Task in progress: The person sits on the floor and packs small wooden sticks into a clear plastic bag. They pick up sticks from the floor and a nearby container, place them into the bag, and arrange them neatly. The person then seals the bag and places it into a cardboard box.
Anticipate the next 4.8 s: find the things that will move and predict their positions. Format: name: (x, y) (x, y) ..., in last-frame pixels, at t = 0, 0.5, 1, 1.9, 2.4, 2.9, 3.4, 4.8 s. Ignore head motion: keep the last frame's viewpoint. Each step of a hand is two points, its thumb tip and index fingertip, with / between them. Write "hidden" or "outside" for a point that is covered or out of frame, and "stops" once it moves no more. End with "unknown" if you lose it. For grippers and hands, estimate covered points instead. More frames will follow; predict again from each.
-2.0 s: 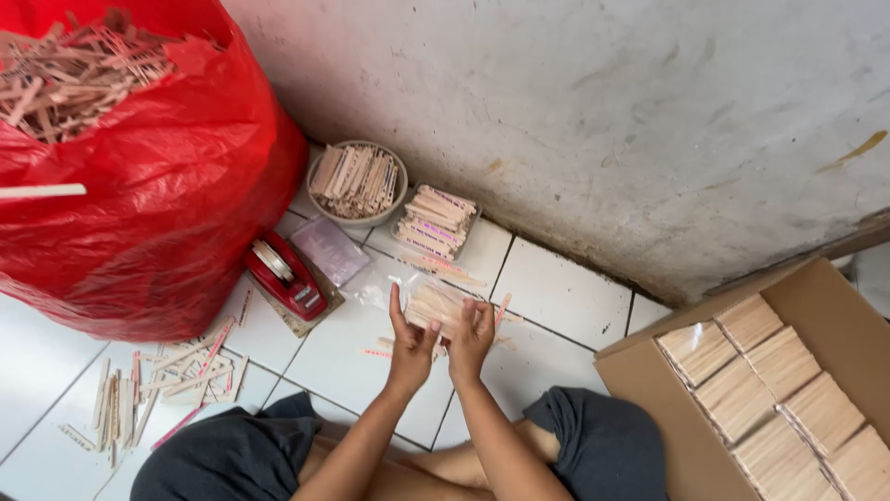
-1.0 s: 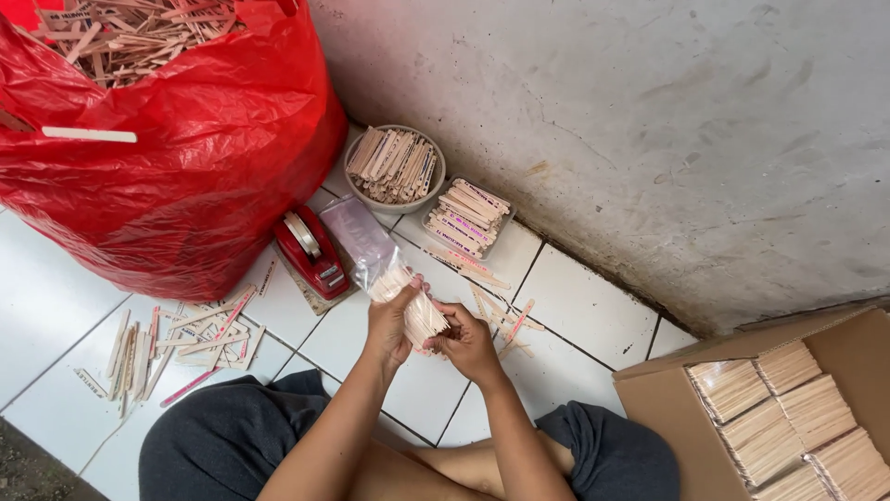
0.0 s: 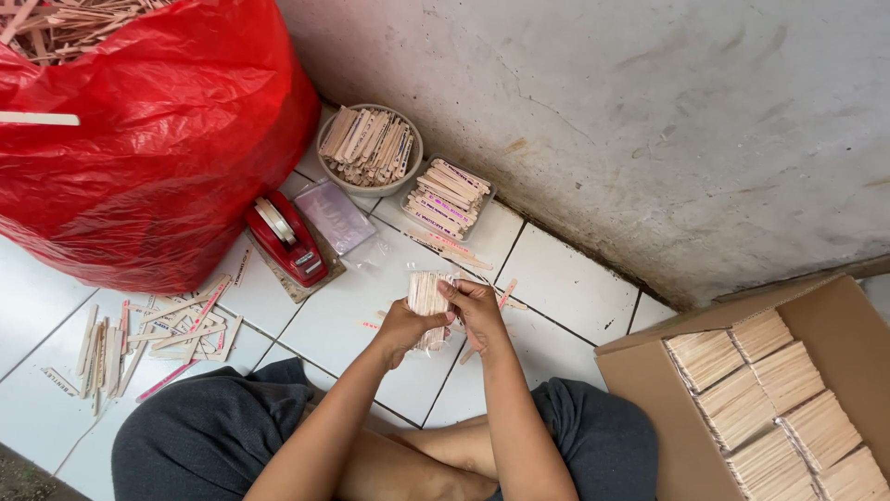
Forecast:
clear plastic bag of wooden sticks: (428, 302) (420, 306) (414, 305) (385, 286) (387, 286) (385, 293) (341, 271) (332, 270)
left hand: (458, 319)/(447, 305) (446, 316)/(436, 304) (444, 305)/(432, 296) (413, 282)/(409, 281) (412, 282)/(405, 285) (418, 291)/(406, 289) (370, 261)/(358, 268) (361, 257)/(343, 266)
right hand: (440, 284)/(443, 296) (440, 283)/(432, 287) (432, 276)/(428, 281) (404, 315)/(412, 290) (399, 323)/(414, 286) (411, 313)/(415, 300) (421, 316)/(423, 307) (404, 320)/(403, 311)

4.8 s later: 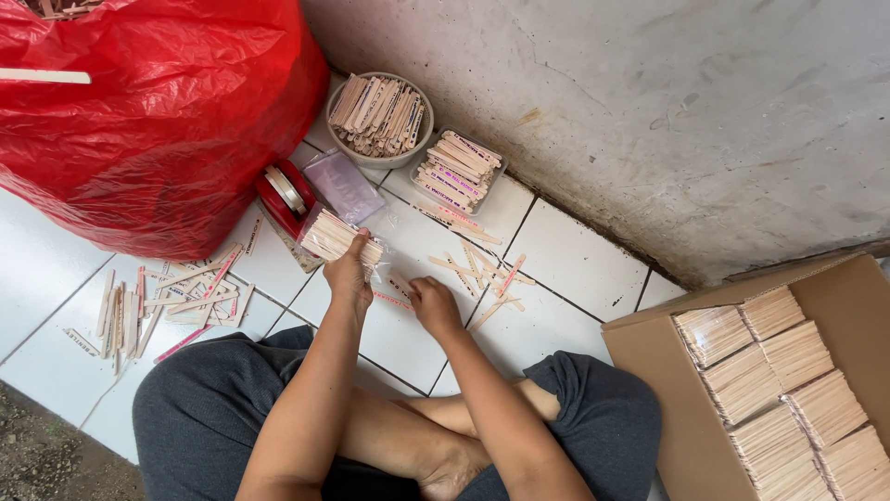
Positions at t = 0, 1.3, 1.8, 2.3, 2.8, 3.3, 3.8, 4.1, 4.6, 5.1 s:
small bunch of wooden sticks: (402, 287) (446, 254) (450, 261) (460, 259) (465, 253) (450, 258) stops
right hand: (412, 293)/(411, 284) (453, 254)/(437, 251) (442, 257)/(439, 257) (455, 246)/(449, 252) (467, 244)/(455, 241) (450, 252)/(446, 231) (444, 254)/(451, 252) (443, 253)/(446, 256) (441, 254)/(430, 243) (437, 257)/(434, 252)

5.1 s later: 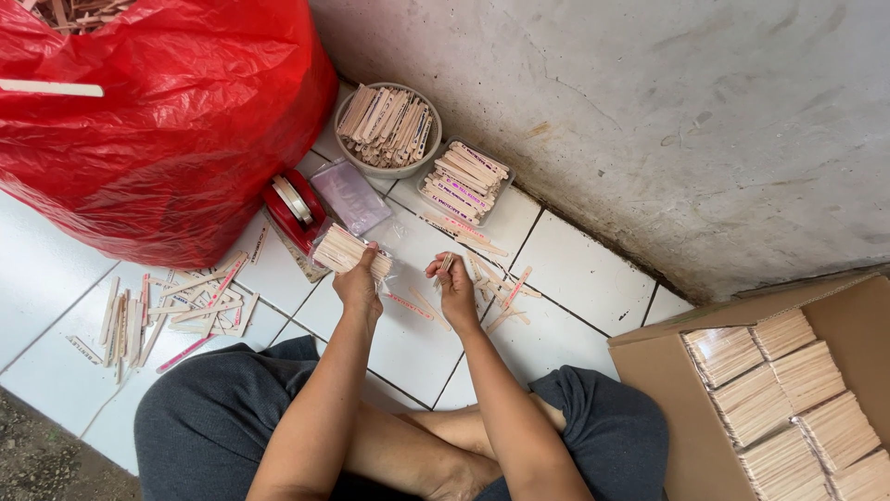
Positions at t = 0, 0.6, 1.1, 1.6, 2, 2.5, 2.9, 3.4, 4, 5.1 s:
clear plastic bag of wooden sticks: (350, 255) (353, 256) (357, 255) (358, 251) (368, 250) (401, 258) (393, 258) (405, 260) (408, 260) (372, 252)
small bunch of wooden sticks: (448, 269) (444, 273) (442, 275) (425, 282) (427, 277) (439, 286) (439, 283) hidden hidden hidden
thin bunch of red-printed wooden sticks: (412, 306) (412, 306) (412, 306) (412, 306) (412, 306) (412, 306) (412, 306) (412, 306) (412, 306) (399, 290)
left hand: (380, 240)/(358, 253) (380, 242)/(358, 253) (381, 242)/(364, 250) (381, 236)/(371, 236) (400, 242)/(390, 237) (443, 271)/(427, 254) (426, 265)/(407, 250) (440, 276)/(426, 262) (412, 250)/(414, 251) (375, 237)/(367, 243)
right hand: (441, 265)/(438, 259) (438, 281)/(448, 253) (437, 279)/(437, 256) (425, 290)/(422, 304) (432, 285)/(418, 293) (442, 290)/(451, 254) (443, 307)/(434, 273) (439, 280)/(444, 276) (427, 286)/(437, 265) (421, 303)/(422, 302)

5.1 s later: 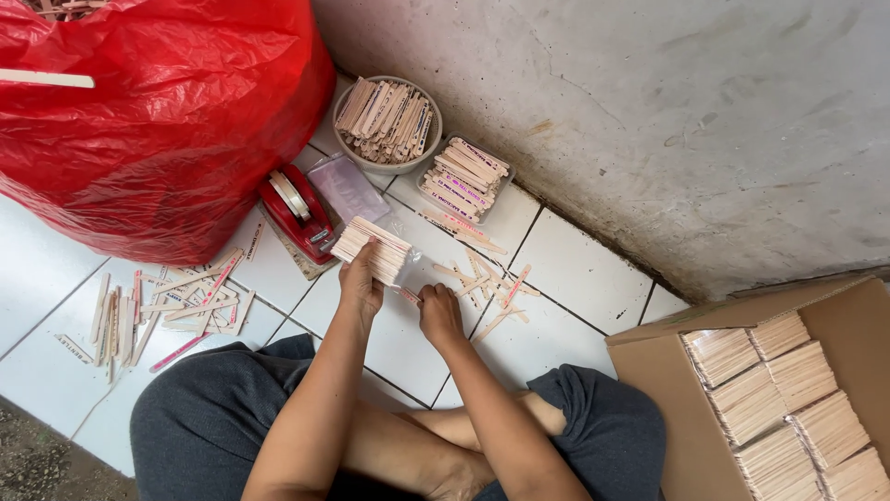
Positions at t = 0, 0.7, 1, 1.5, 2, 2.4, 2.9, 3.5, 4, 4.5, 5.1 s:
clear plastic bag of wooden sticks: (373, 250) (369, 250) (369, 252) (371, 248) (368, 246) (366, 249) (365, 247) (369, 249) (381, 247) (398, 252) (408, 256)
thin bunch of red-printed wooden sticks: (412, 295) (406, 302) (437, 287) (435, 282) (431, 280) (455, 284) (443, 282) (438, 283) (445, 278) (457, 288) hidden
left hand: (376, 236)/(367, 241) (378, 237)/(364, 240) (377, 237)/(363, 239) (386, 236)/(367, 235) (385, 237)/(366, 236) (380, 236)/(360, 237) (380, 233)/(357, 238) (386, 234)/(364, 236) (403, 238)/(376, 233) (428, 254)/(399, 241) (430, 263)/(408, 248)
right hand: (422, 301)/(423, 300) (409, 304)/(409, 302) (426, 279)/(427, 276) (438, 282)/(432, 275) (431, 285)/(431, 284) (445, 279)/(434, 277) (428, 278)/(427, 273) (423, 282)/(414, 263) (429, 276)/(424, 258) (437, 280)/(464, 246) (436, 286)/(444, 261)

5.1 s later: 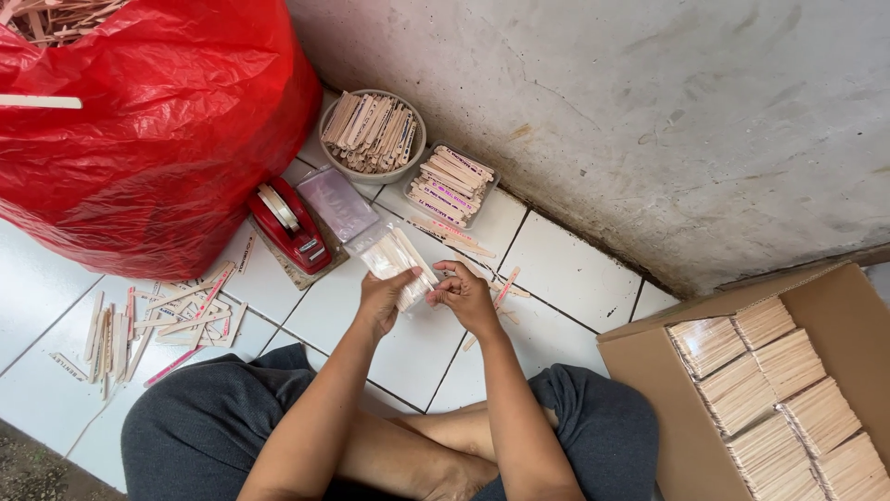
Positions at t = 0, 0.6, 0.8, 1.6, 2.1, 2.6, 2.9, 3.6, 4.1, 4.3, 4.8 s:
clear plastic bag of wooden sticks: (396, 264) (382, 265) (377, 263) (375, 257) (380, 260) (380, 248) (375, 257) (377, 254) (385, 253) (400, 262) (413, 268)
purple-printed wooden stick: hidden hidden hidden (444, 196) (444, 224) (443, 293) (442, 301) (434, 283) (422, 291) (432, 297) hidden
left hand: (419, 271)/(397, 257) (397, 251)/(378, 256) (385, 243)/(370, 255) (378, 239)/(369, 249) (381, 243)/(373, 252) (386, 261)/(382, 256) (385, 270)/(379, 258) (383, 264)/(378, 253) (394, 267)/(387, 255) (416, 280)/(405, 263) (425, 290)/(412, 271)
right hand: (425, 294)/(432, 268) (449, 250)/(448, 243) (444, 209)/(444, 199) (446, 200)/(444, 195) (443, 236)/(450, 221) (444, 299)/(447, 292) (442, 304)/(446, 300) (450, 299)/(449, 293) (445, 299)/(436, 295) (439, 307)/(434, 288) (429, 301)/(448, 284)

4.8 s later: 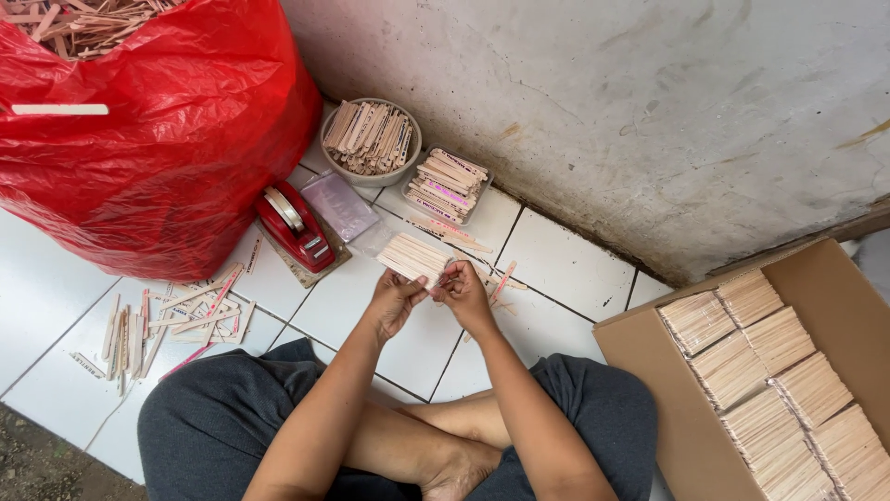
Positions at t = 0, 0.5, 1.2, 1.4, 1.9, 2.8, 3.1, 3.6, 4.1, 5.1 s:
clear plastic bag of wooden sticks: (413, 260) (367, 256) (369, 259) (368, 259) (368, 258) (368, 256) (372, 256) (395, 267) stops
purple-printed wooden stick: hidden (427, 274) (436, 275) (448, 266) (418, 275) (424, 269) (425, 271) (443, 271) hidden hidden
left hand: (426, 281)/(413, 265) (371, 248)/(358, 250) (387, 247)/(368, 247) (386, 244)/(365, 245) (386, 244)/(364, 243) (374, 245)/(391, 234) (386, 256)/(394, 232) (424, 282)/(420, 253) (410, 272)/(403, 249) (411, 259)/(401, 258)
right hand: (430, 289)/(447, 273) (440, 288)/(437, 274) (449, 291)/(441, 273) (461, 277)/(452, 260) (435, 286)/(422, 277) (438, 280)/(420, 263) (436, 279)/(420, 265) (437, 278)/(442, 254) (428, 284)/(434, 251) (412, 287)/(417, 275)

